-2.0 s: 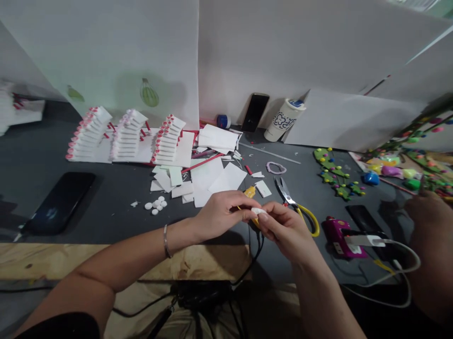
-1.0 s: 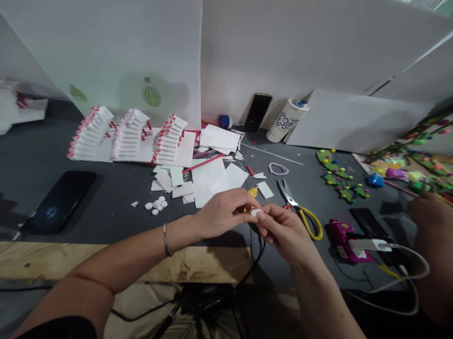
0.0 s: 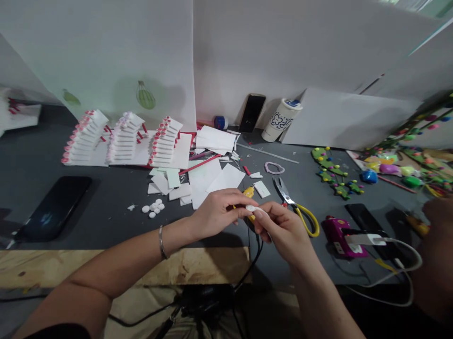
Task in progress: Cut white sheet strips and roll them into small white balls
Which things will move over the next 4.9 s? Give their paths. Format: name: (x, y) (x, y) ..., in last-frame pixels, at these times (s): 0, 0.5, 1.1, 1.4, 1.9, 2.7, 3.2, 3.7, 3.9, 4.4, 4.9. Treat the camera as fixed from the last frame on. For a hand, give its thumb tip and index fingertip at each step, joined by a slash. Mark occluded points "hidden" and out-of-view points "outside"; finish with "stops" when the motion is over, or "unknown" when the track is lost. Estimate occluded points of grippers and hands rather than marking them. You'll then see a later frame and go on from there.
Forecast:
left hand: (253, 211)/(260, 208) (255, 219)/(257, 213) (249, 211)/(259, 207) (250, 211)/(259, 207) (255, 218)/(258, 211) (249, 220)/(263, 213) (251, 213)/(259, 208) (255, 221)/(256, 215) (253, 219)/(255, 211) (248, 212)/(249, 212) (257, 212)/(252, 211)

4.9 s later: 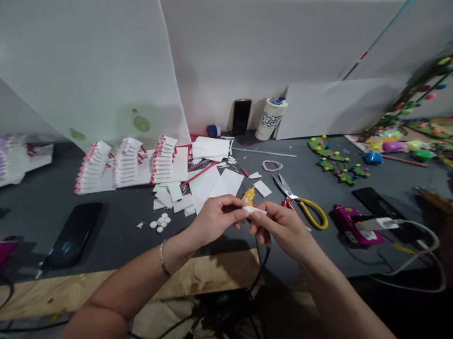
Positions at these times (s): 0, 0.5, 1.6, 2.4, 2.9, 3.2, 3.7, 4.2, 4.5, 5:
left hand: (254, 214)/(250, 213) (252, 214)/(250, 203) (247, 210)/(254, 203) (249, 211)/(255, 201) (252, 211)/(251, 204) (251, 211)/(249, 206) (250, 209)/(248, 205) (250, 210)/(248, 206) (248, 210)/(244, 201) (249, 213)/(248, 198)
right hand: (250, 211)/(254, 222) (249, 208)/(249, 218) (254, 210)/(256, 212) (253, 213)/(254, 213) (253, 215)/(251, 216) (251, 218)/(247, 219) (253, 219)/(251, 217) (248, 212)/(250, 213) (246, 212)/(247, 211) (249, 211)/(249, 216)

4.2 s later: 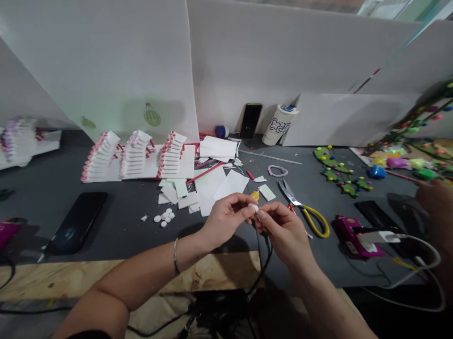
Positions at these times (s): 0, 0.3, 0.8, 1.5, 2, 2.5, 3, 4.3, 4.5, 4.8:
small white rolled strip (ball): (253, 207) (253, 207) (256, 208) (255, 214) (253, 216) (251, 206) (242, 196) (231, 227) (219, 212) (209, 204)
scissors with red and yellow handles: (295, 202) (295, 202) (295, 202) (295, 202) (295, 202) (295, 202) (297, 202) (287, 215) (285, 217) (251, 228)
left hand: (259, 210)/(257, 207) (258, 210)/(253, 201) (259, 214)/(257, 199) (256, 218)/(262, 212) (255, 218)/(259, 213) (253, 207)/(253, 203) (243, 192)/(240, 192) (232, 230)/(232, 225) (222, 214)/(221, 211) (211, 206)/(210, 204)
right hand: (257, 213)/(258, 214) (255, 212)/(255, 212) (258, 211)/(257, 216) (257, 214)/(257, 222) (255, 216)/(255, 225) (272, 199)/(265, 205) (285, 207)/(285, 207) unknown

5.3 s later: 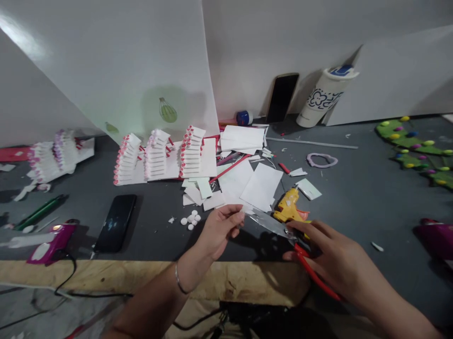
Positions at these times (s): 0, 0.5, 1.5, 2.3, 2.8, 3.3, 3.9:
small white rolled strip (ball): (244, 211) (246, 212) (248, 216) (291, 225) (293, 212) (270, 197) (265, 188)
scissors with red and yellow handles: (292, 237) (291, 237) (305, 225) (326, 197) stops
yellow hot glue gun: (292, 211) (292, 211) (292, 211) (292, 211) (292, 211) (295, 207) (338, 233)
left hand: (247, 214)/(244, 211) (251, 217)/(248, 213) (253, 219)/(250, 219) (289, 230)/(298, 223) (299, 219)/(288, 214) (269, 193)/(268, 195) (263, 185)/(265, 189)
right hand: (287, 250)/(287, 228) (285, 248)/(287, 227) (301, 238)/(301, 221) (300, 233)/(299, 224) (305, 212)/(298, 218) (302, 216)/(303, 213) (323, 240)/(306, 243)

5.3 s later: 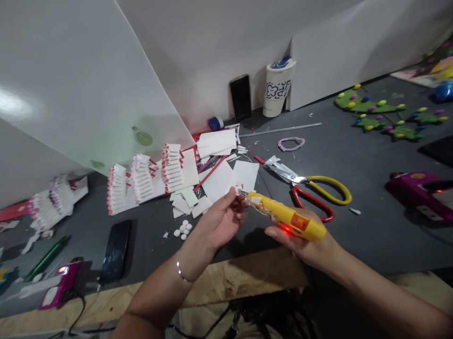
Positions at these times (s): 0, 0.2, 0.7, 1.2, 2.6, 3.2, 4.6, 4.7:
small white rolled strip (ball): (238, 190) (237, 190) (237, 189) (240, 190) (263, 210) (266, 213) (269, 219) (270, 221)
yellow hot glue gun: (286, 217) (285, 217) (285, 219) (315, 214) (268, 206) stops
left hand: (236, 187)/(238, 191) (236, 187)/(239, 191) (234, 186)/(237, 192) (239, 188)/(241, 194) (270, 209)/(269, 216) (272, 214)/(269, 221) (274, 220)/(275, 223) (275, 222)/(274, 226)
right hand: (264, 228)/(276, 235) (262, 228)/(276, 236) (265, 229)/(287, 242) (286, 227)/(284, 219) (270, 210)/(266, 214) (275, 215)/(268, 216) (276, 218)/(272, 221) (275, 220)/(274, 224)

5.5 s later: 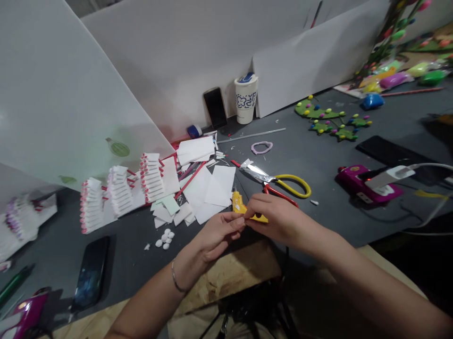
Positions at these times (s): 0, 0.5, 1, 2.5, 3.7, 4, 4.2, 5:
small white rolled strip (ball): (244, 218) (235, 210) (231, 207) (217, 233) (211, 244) (211, 245) (212, 246) (160, 250)
left hand: (248, 222)/(248, 225) (238, 211)/(239, 217) (233, 208)/(232, 209) (219, 237)/(222, 224) (216, 251)/(213, 239) (211, 247)/(213, 247) (213, 246)/(215, 249) (162, 252)/(163, 247)
right hand: (250, 219)/(249, 224) (241, 212)/(238, 216) (245, 219)/(231, 215) (257, 202)/(245, 201) (229, 236)/(219, 239) (220, 241)/(216, 243) (218, 242)/(219, 249) (220, 243)/(212, 235)

